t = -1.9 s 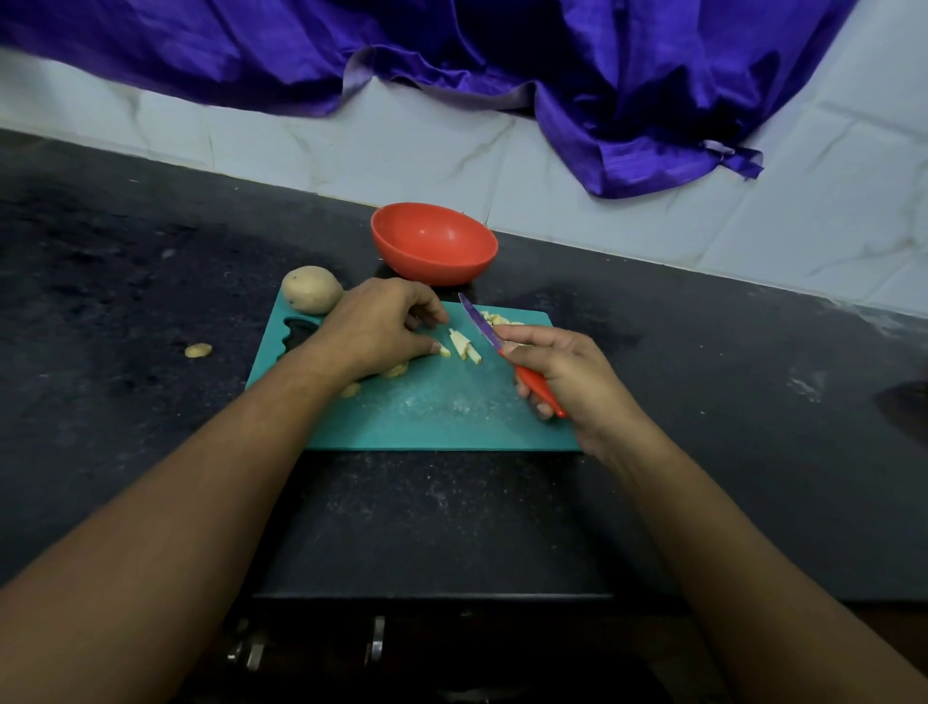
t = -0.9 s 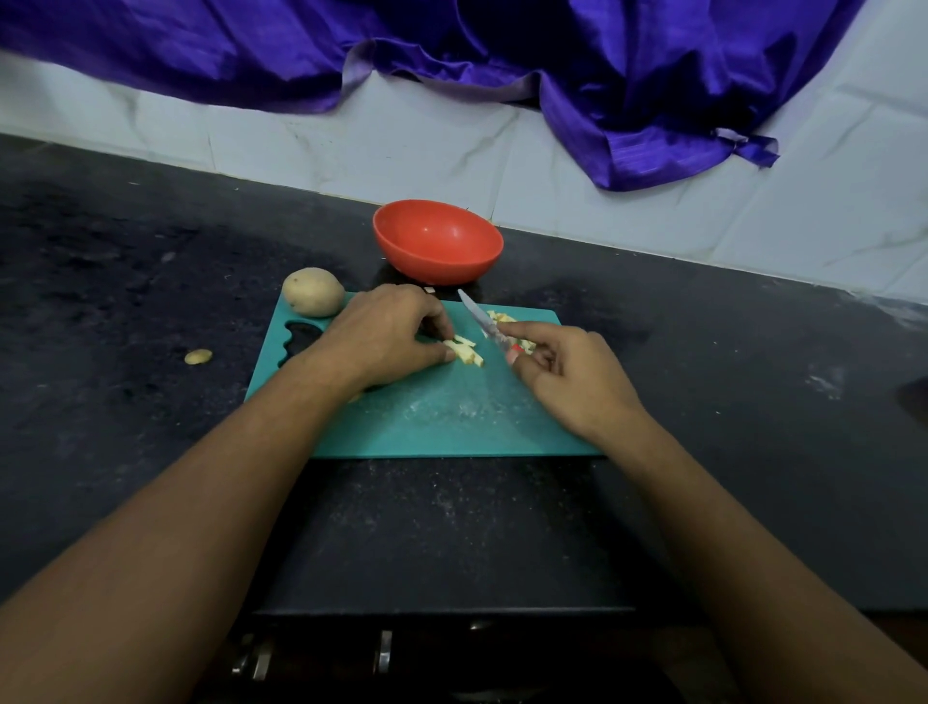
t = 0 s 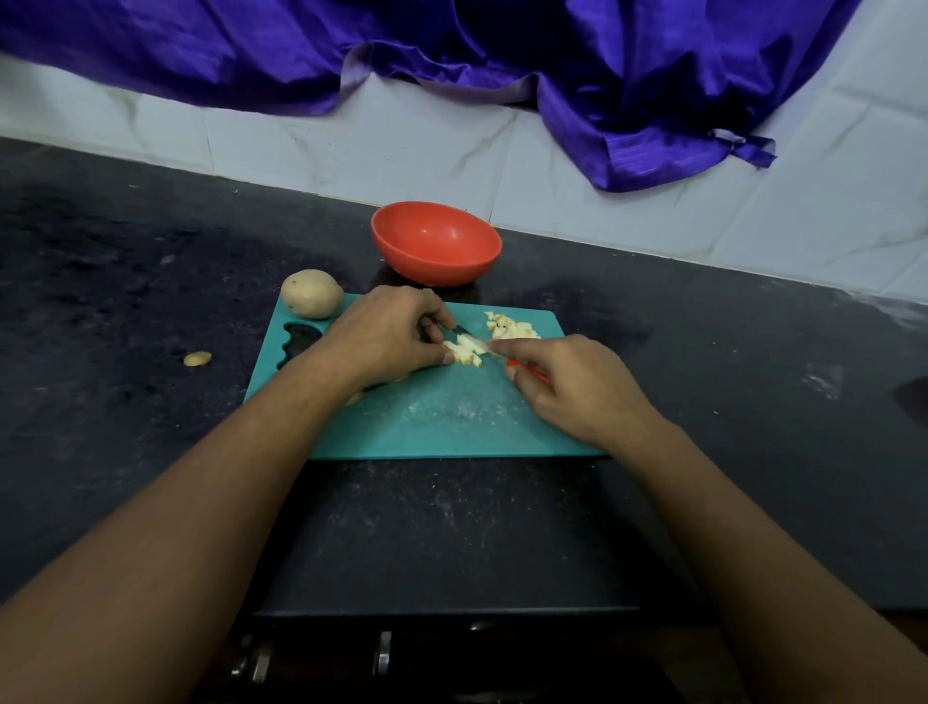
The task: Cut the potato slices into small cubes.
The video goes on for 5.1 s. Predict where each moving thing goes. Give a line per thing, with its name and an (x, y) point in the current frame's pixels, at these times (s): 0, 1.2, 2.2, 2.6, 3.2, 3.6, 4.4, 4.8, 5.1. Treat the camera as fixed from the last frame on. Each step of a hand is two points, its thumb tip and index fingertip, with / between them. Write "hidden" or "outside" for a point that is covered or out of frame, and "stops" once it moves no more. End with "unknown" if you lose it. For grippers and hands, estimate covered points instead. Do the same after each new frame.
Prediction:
small knife with orange handle: (505, 360) (489, 369) (491, 363) (485, 362) (483, 362) (492, 360) (485, 347) stops
left hand: (452, 355)/(455, 325) (461, 359)/(460, 336) (473, 351)/(450, 335) (460, 357)/(449, 339) (427, 340)/(449, 335) (465, 356)/(449, 342) (466, 348)/(449, 336) (469, 349)/(452, 340) (462, 348)/(453, 339)
right hand: (513, 363)/(489, 335) (488, 379)/(484, 355) (491, 365)/(475, 332) (486, 365)/(466, 330) (482, 363)/(464, 331) (494, 364)/(475, 326) (486, 348)/(467, 320) (480, 354)/(457, 325) (483, 353)/(462, 317)

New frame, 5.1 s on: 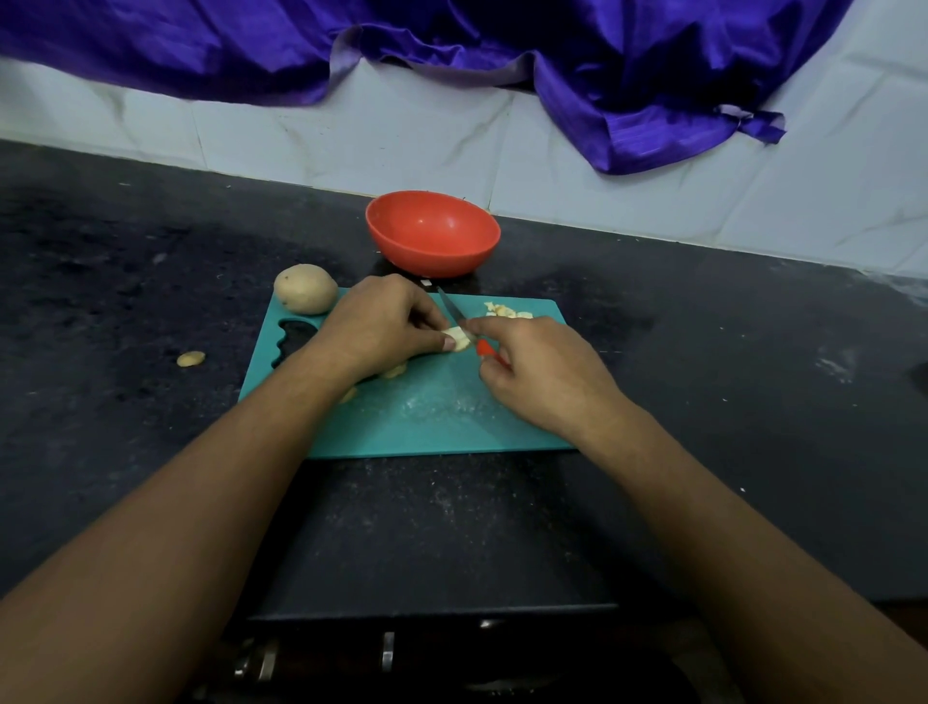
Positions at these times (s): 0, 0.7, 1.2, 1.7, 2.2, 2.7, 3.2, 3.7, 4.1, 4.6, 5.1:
small knife with orange handle: (480, 343) (473, 352) (509, 350) (471, 342) (464, 353) (495, 351) (460, 349) (481, 356) (459, 362) (499, 355) (507, 343)
bunch of potato strips: (457, 338) (454, 338) (461, 339) (448, 340) (452, 335) (453, 339) (439, 341) (460, 341) (465, 335) (483, 326) hidden
left hand: (460, 341)/(451, 331) (462, 343)/(453, 332) (463, 344)/(449, 332) (449, 344)/(442, 327) (450, 346)/(441, 333) (452, 347)/(439, 327) (441, 342)/(431, 334) (437, 334)/(434, 332) (400, 301)/(417, 299) (394, 300)/(418, 294) (403, 306)/(418, 306)
right hand: (482, 345)/(460, 309) (478, 353)/(460, 320) (515, 355)/(497, 327) (476, 343)/(458, 318) (470, 356)/(448, 314) (501, 352)/(483, 328) (463, 347)/(444, 314) (488, 357)/(468, 337) (467, 369)/(440, 322) (508, 358)/(482, 319) (511, 349)/(496, 321)

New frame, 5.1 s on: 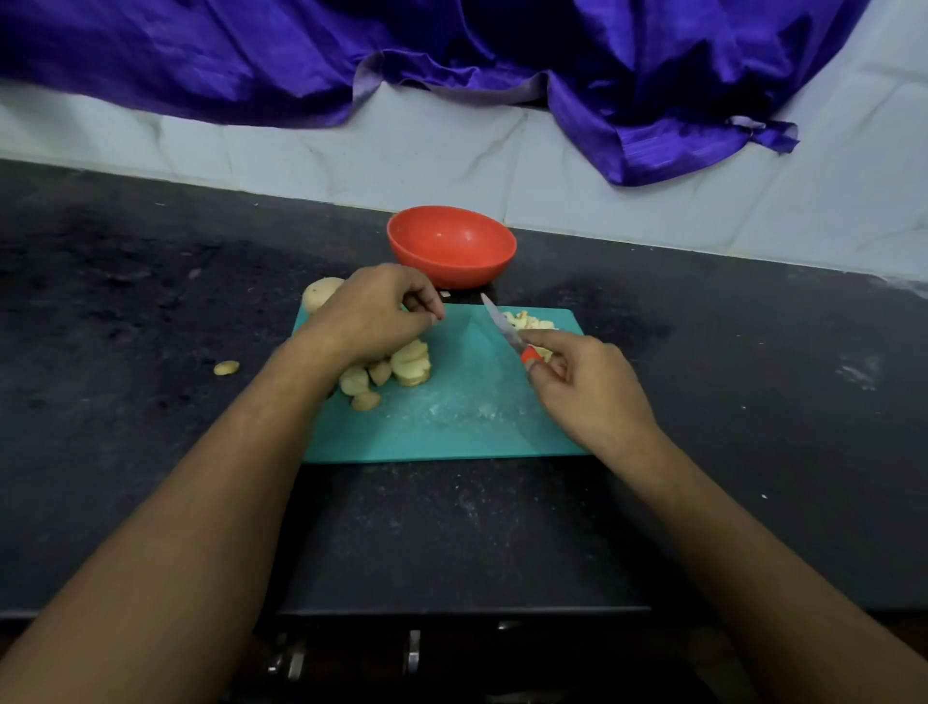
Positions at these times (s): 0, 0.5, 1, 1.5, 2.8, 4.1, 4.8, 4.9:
small knife with orange handle: (526, 351) (493, 342) (496, 339) (526, 323) (508, 357) (497, 369) (483, 364) (491, 367)
round potato slice: (410, 351) (414, 350) (435, 345) (473, 351) stops
left hand: (426, 316)/(441, 317) (437, 386)/(432, 342) (442, 348)/(445, 334) (480, 338)/(477, 333) (486, 350)/(468, 331) (477, 347)/(465, 341) (468, 347)/(461, 344) (466, 348)/(458, 347)
right hand: (530, 357)/(515, 330) (499, 344)/(489, 318) (502, 341)/(494, 317) (532, 330)/(526, 304) (515, 355)/(496, 321) (502, 365)/(479, 335) (487, 365)/(465, 328) (495, 371)/(475, 345)

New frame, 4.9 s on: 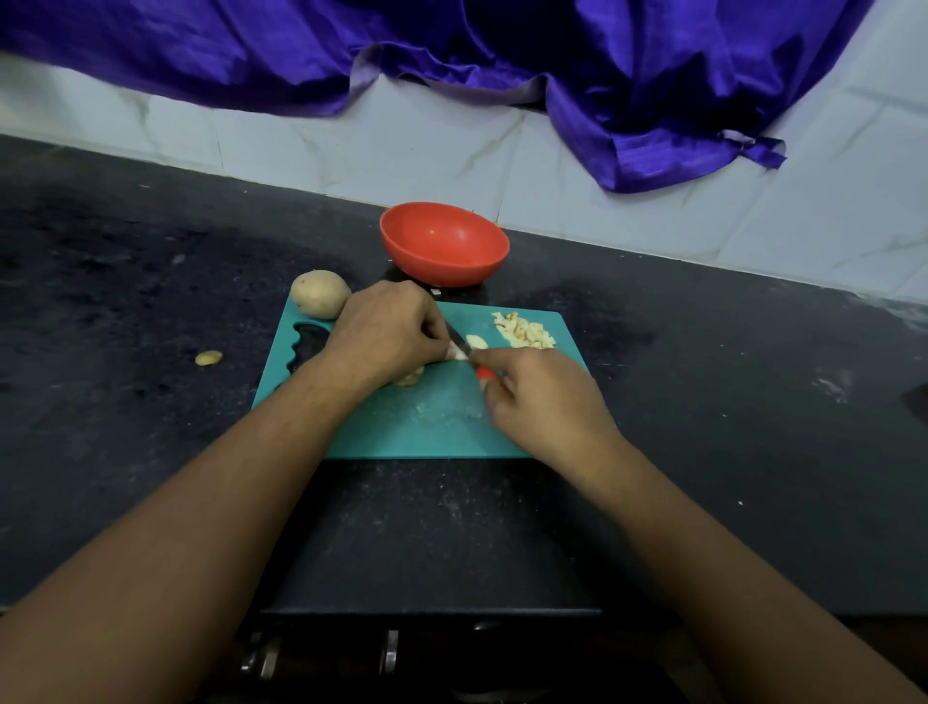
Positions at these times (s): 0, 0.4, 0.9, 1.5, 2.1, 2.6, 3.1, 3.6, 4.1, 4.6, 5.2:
small knife with orange handle: (478, 367) (511, 355) (501, 352) (516, 342) (517, 341) (518, 341) (509, 344) (492, 347) (481, 354) (478, 365) (488, 356)
left hand: (455, 347)/(446, 346) (450, 345)/(445, 345) (454, 350)/(453, 336) (467, 347)/(490, 323) (471, 351)/(473, 338) (469, 349)/(455, 315) (463, 345)/(449, 331) stops
right hand: (483, 371)/(464, 344) (516, 358)/(503, 336) (509, 352)/(483, 324) (523, 347)/(513, 316) (524, 344)/(516, 315) (526, 343)/(517, 314) (515, 347)/(504, 319) (499, 354)/(484, 318) (485, 359)/(470, 325) (486, 372)/(464, 331) (497, 364)/(478, 328)

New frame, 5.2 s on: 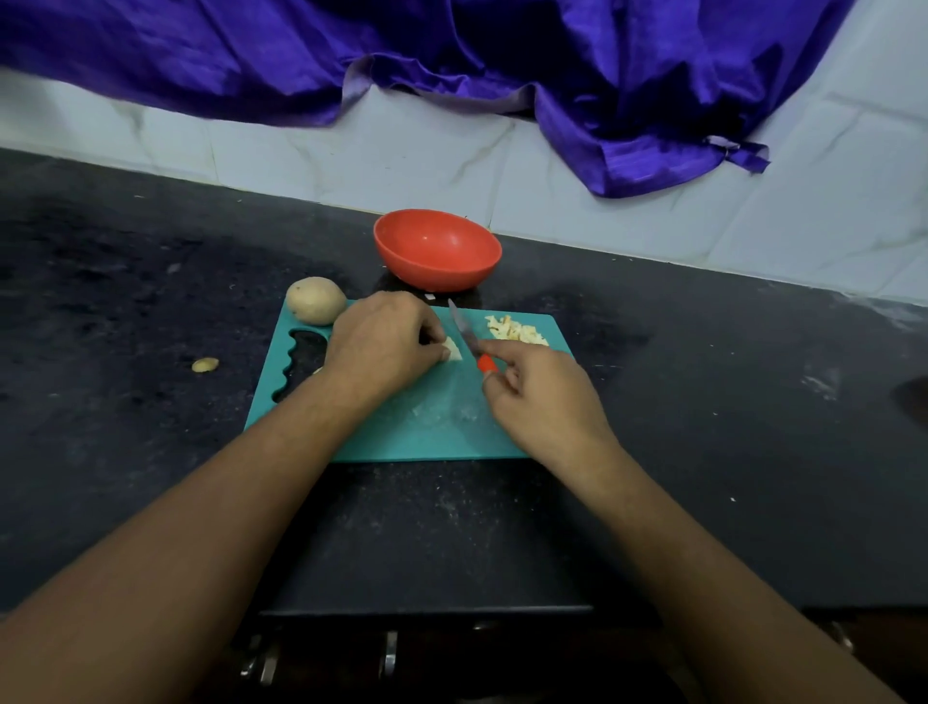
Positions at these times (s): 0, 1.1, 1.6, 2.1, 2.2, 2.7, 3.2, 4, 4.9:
small knife with orange handle: (483, 359) (497, 358) (457, 363) (479, 368) (496, 368) (459, 360) (452, 365) (458, 364) (497, 363)
left hand: (450, 342)/(442, 331) (439, 340)/(439, 340) (441, 347)/(432, 348) (441, 348)/(434, 347) (441, 347)/(434, 348) (430, 348)/(427, 342) (429, 344)/(418, 326) (404, 296)/(415, 288) (394, 294)/(410, 289)
right hand: (492, 367)/(473, 332) (507, 364)/(490, 335) (461, 365)/(441, 331) (488, 371)/(466, 331) (504, 371)/(482, 334) (462, 365)/(446, 327) (453, 363)/(434, 324) (468, 373)/(447, 331) (518, 379)/(499, 352)

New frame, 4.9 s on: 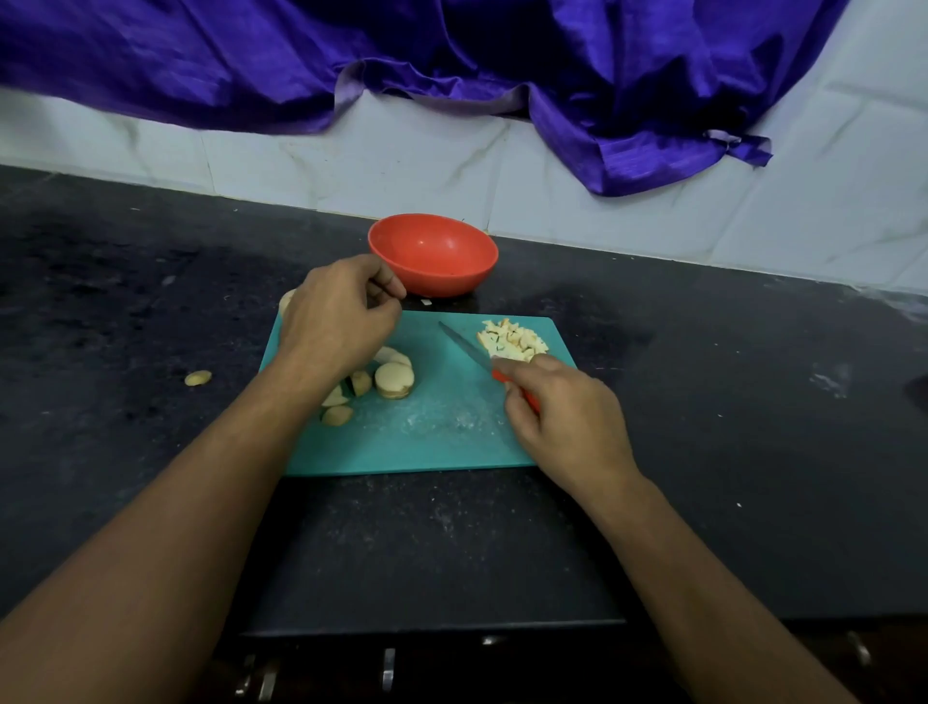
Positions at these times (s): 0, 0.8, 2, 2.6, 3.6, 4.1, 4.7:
small knife with orange handle: (493, 369) (500, 368) (497, 371) (500, 368) (508, 338) (474, 358) (485, 352)
round potato slice: (394, 376) (397, 379) (412, 361) (466, 361) (446, 352) stops
left hand: (387, 302)/(403, 296) (416, 392)/(414, 360) (416, 361)/(421, 351) (460, 344)/(455, 336) (461, 349)/(440, 340) (457, 347)/(432, 349) (446, 350)/(434, 349)
right hand: (515, 385)/(495, 358) (518, 380)/(507, 353) (517, 380)/(505, 357) (519, 379)/(508, 355) (520, 364)/(503, 326) (483, 375)/(470, 343) (495, 357)/(476, 326)

